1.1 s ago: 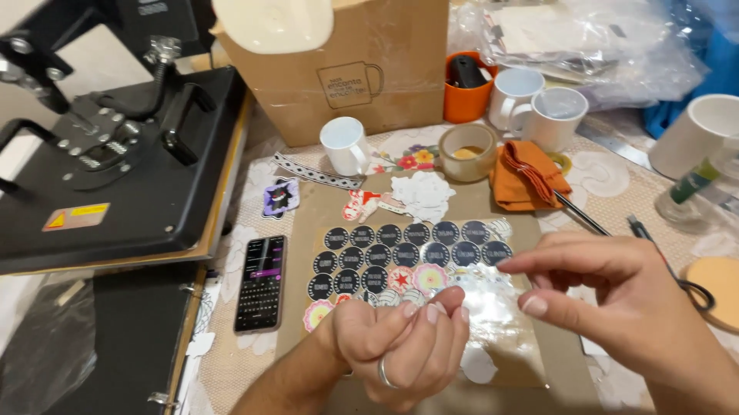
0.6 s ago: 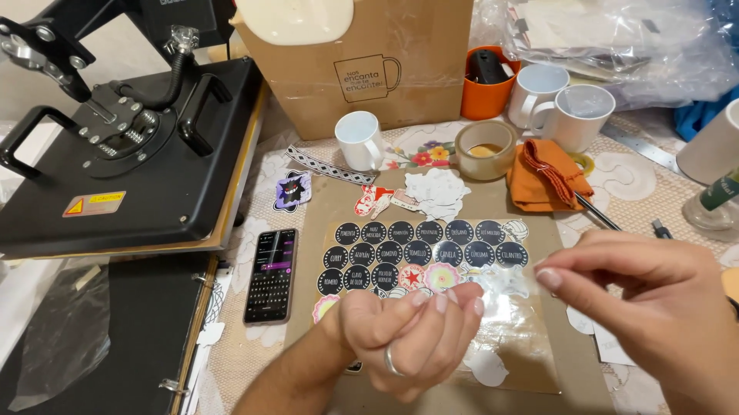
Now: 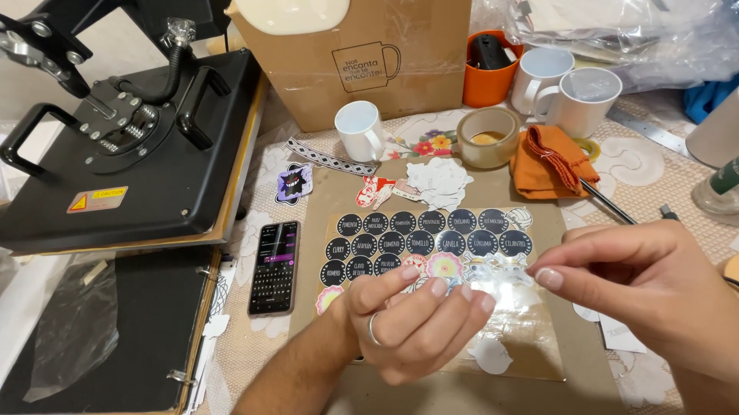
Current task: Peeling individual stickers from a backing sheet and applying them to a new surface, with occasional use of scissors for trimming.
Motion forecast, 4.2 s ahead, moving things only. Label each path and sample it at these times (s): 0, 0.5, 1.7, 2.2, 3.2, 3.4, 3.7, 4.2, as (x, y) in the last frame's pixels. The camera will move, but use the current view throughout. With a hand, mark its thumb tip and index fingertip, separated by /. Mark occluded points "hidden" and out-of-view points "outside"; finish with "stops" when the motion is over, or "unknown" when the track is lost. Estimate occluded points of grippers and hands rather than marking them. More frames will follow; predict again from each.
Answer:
black-handled scissors: (710, 277) (710, 277) (710, 277) (710, 277) (710, 277) (710, 277) (695, 277) (676, 347)
small clear adhesive strip: (508, 278) (501, 274) (509, 284) (501, 260) (494, 246) (487, 221) (487, 239) (505, 296)
left hand: (486, 304)/(488, 298) (475, 269)/(456, 194) (492, 307)/(496, 252) (487, 273)/(479, 261) (471, 246)/(480, 239) (460, 246)/(469, 216) (462, 244)/(471, 229) (479, 297)/(483, 284)
right hand: (544, 281)/(533, 267) (525, 294)/(524, 266) (536, 288)/(535, 273) (520, 262)/(519, 249) (618, 225)/(560, 186) (704, 204)/(708, 184) (689, 307)/(672, 272) (620, 374)/(647, 322)

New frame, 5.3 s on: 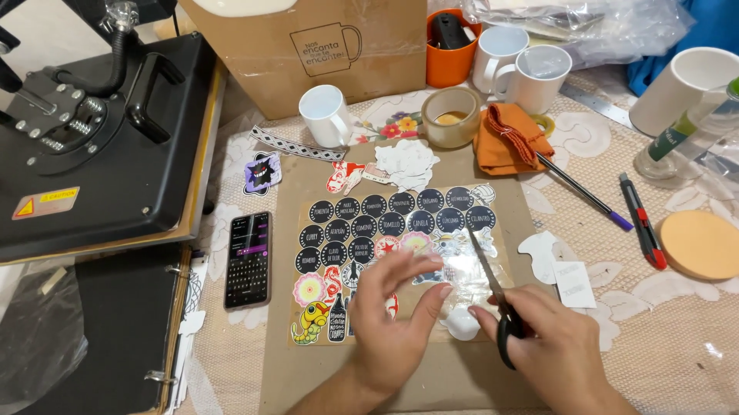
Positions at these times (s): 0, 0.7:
black-handled scissors: (498, 295) (548, 284)
left hand: (446, 289)/(409, 255) (456, 281)/(428, 244)
right hand: (477, 309)/(497, 306) (534, 303)/(552, 268)

